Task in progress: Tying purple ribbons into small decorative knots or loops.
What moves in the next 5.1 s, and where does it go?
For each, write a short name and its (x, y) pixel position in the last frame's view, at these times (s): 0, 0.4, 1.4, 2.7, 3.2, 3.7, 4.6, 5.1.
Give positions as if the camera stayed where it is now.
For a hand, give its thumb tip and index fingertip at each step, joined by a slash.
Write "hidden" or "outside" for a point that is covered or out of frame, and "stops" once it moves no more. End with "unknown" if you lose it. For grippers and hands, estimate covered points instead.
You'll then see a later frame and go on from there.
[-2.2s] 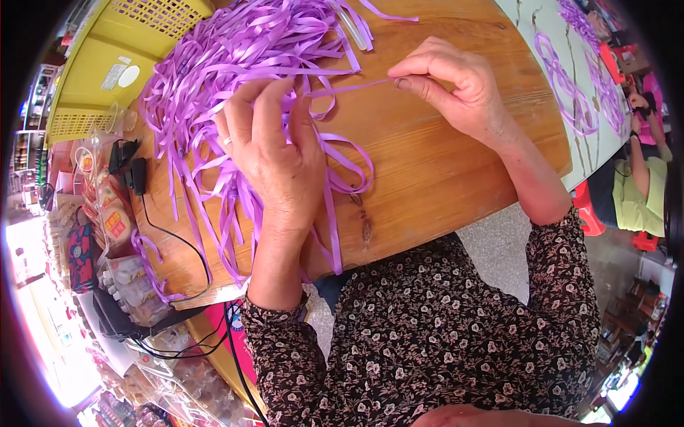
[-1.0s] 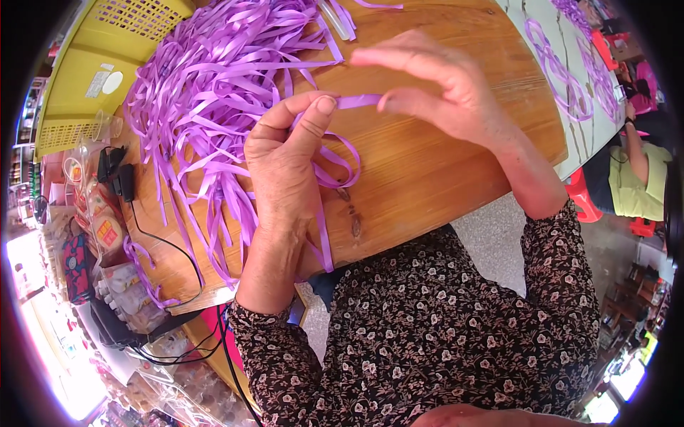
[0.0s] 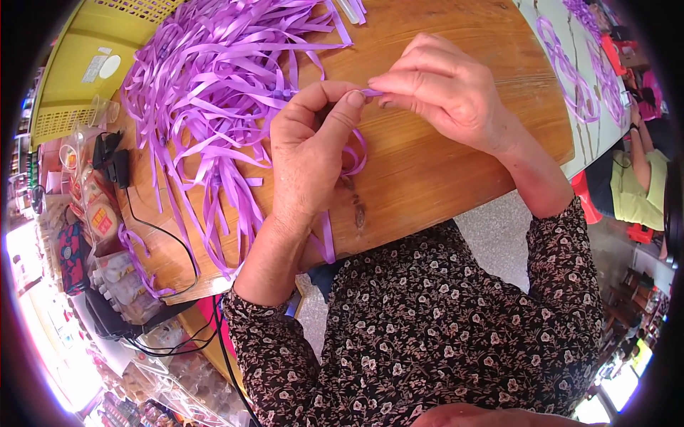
purple ribbon strand with clasp ends: (369, 93) (372, 94) (360, 80) (362, 91) (364, 87) (353, 90) (374, 89) (367, 87)
left hand: (356, 96)/(360, 94) (358, 94)/(359, 90) (363, 99)/(363, 84) (359, 97)/(360, 94) (361, 89)/(358, 86) (355, 90)/(350, 91) (373, 104)/(366, 89) (358, 99)/(367, 86)
right hand: (393, 98)/(381, 82) (402, 100)/(390, 89) (383, 96)/(364, 79) (384, 89)/(372, 79) (388, 75)/(374, 70) (394, 92)/(385, 80) (389, 79)/(382, 87) (386, 82)/(377, 83)

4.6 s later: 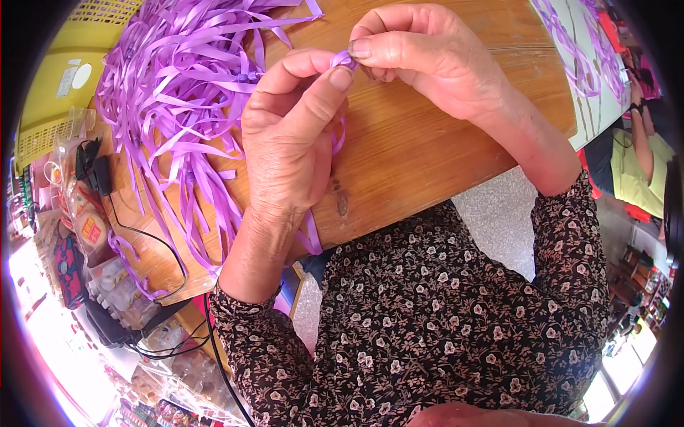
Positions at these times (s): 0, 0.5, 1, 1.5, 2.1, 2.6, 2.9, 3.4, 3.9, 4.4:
purple ribbon strand with clasp ends: (343, 60) (336, 59) (337, 63) (352, 67) (336, 64) (356, 66) (352, 48) (352, 65) (314, 41) (355, 45)
left hand: (342, 78)/(333, 61) (325, 73)/(335, 58) (328, 69)/(339, 62) (352, 85)/(347, 63) (335, 79)/(332, 71) (330, 76)/(347, 76) (321, 69)/(329, 72) (332, 78)/(338, 79) (281, 72)/(286, 67) (324, 77)/(326, 75)
right hand: (360, 47)/(355, 58) (358, 51)/(349, 54) (382, 66)/(358, 47) (385, 63)/(382, 58) (369, 63)/(366, 50) (370, 77)/(359, 56) (387, 38)/(383, 29) (384, 43)/(362, 31) outside (405, 24)/outside

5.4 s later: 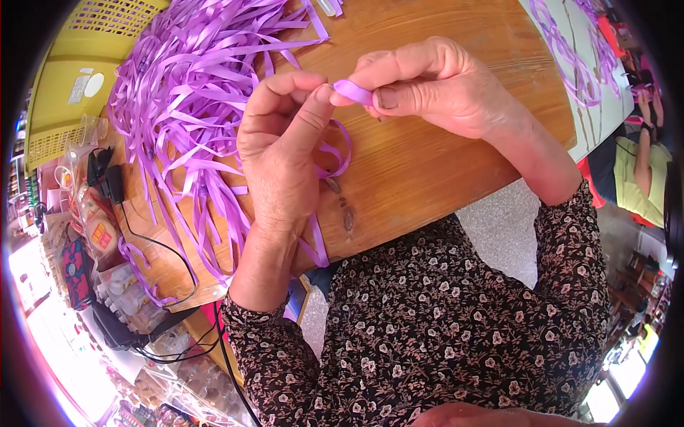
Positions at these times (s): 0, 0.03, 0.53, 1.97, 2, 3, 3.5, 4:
purple ribbon strand with clasp ends: (351, 91) (350, 90) (332, 77) (361, 107) (360, 105) (355, 90) (350, 91) (360, 95)
left hand: (324, 91)/(318, 81) (323, 91)/(317, 81) (347, 94)/(340, 80) (362, 107)/(359, 104) (360, 106)/(357, 103) (345, 101)/(345, 88) (344, 102)/(343, 89) (348, 102)/(353, 89)
right hand: (384, 105)/(352, 89) (383, 105)/(350, 86) (363, 94)/(335, 76) (380, 71)/(371, 68) (378, 70)/(373, 66) (371, 78)/(357, 90) (375, 97)/(370, 86) (380, 98)/(380, 90)

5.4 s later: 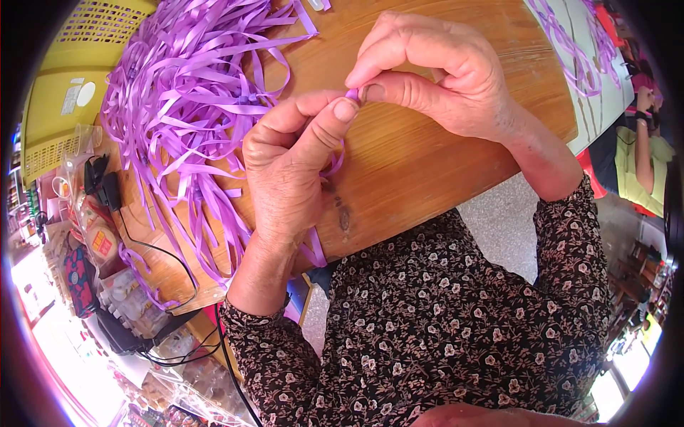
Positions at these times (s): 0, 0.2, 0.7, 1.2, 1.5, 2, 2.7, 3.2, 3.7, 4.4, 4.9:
purple ribbon strand with clasp ends: (352, 95) (354, 91) (350, 90) (340, 160) (349, 93) (340, 88) (358, 79) outside (299, 160) (345, 88) outside
left hand: (340, 102)/(344, 92) (332, 102)/(347, 92) (331, 102)/(340, 97) (343, 107)/(348, 101) (323, 103)/(328, 100) (310, 101)/(320, 99) (337, 108)/(336, 103) (235, 96)/(233, 81) (276, 145)/(288, 120) (269, 152)/(270, 144) (163, 184)/(157, 164)
right hand: (373, 92)/(367, 83) (375, 83)/(370, 76) (372, 89)/(355, 66) (391, 113)/(375, 97) (386, 63)/(369, 62) (375, 102)/(342, 53) (392, 61)/(389, 49) unknown

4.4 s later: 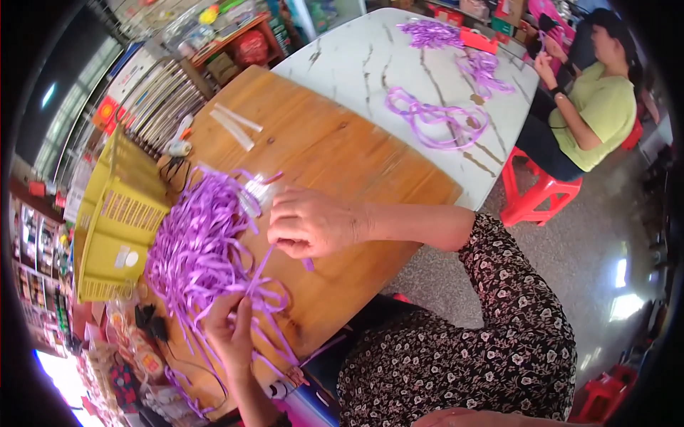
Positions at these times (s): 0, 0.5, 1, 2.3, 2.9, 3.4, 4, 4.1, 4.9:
purple ribbon strand with clasp ends: (260, 269) (299, 187) (327, 184) (265, 281) (261, 274) (269, 276) (270, 275) (272, 278) (243, 259)
left hand: (243, 303)/(242, 300) (197, 319)/(194, 310) (174, 327)/(177, 324) (249, 276)/(248, 263) (258, 277)/(262, 269) (257, 275)/(257, 267) (258, 273)/(250, 257) (256, 271)/(249, 257) (238, 274)/(238, 269)
right hand: (281, 247)/(279, 242) (395, 104)/(394, 97) (458, 86)/(455, 80) (266, 258)/(252, 255) (267, 274)/(253, 269) (265, 263)/(249, 259) (255, 261)/(234, 244) (256, 259)/(238, 244) (254, 255)/(243, 247)

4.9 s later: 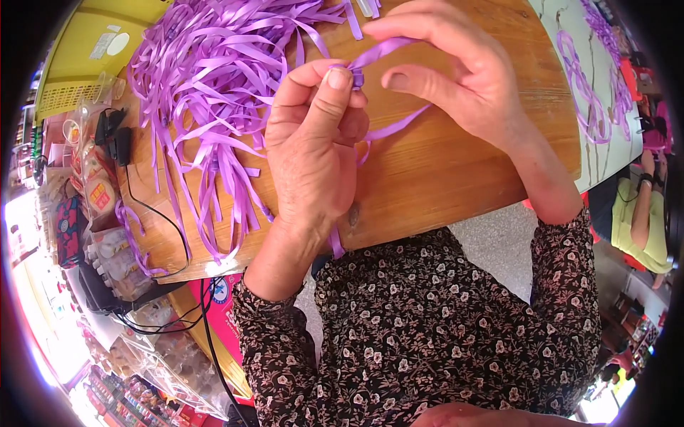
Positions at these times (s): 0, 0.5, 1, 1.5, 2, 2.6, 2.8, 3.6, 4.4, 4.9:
purple ribbon strand with clasp ends: (369, 57) (369, 59) (368, 116) (384, 109) (383, 117) (387, 113) (380, 86) (376, 89) (378, 88) (383, 99)
left hand: (336, 77)/(338, 67) (347, 80)/(345, 62) (285, 82)/(284, 52) (352, 91)/(348, 61) (356, 95)/(345, 65) (353, 94)/(361, 73) (356, 95)/(357, 72) (363, 90)/(361, 76) (365, 96)/(360, 82) (365, 109)/(367, 99)
right hand: (402, 64)/(389, 37) (377, 96)/(366, 78) (412, 97)/(407, 76) (409, 87)/(388, 56) (403, 91)/(389, 58) (408, 87)/(394, 61) (401, 90)/(388, 72) (397, 93)/(384, 81) (401, 93)/(384, 76) (412, 105)/(397, 93)

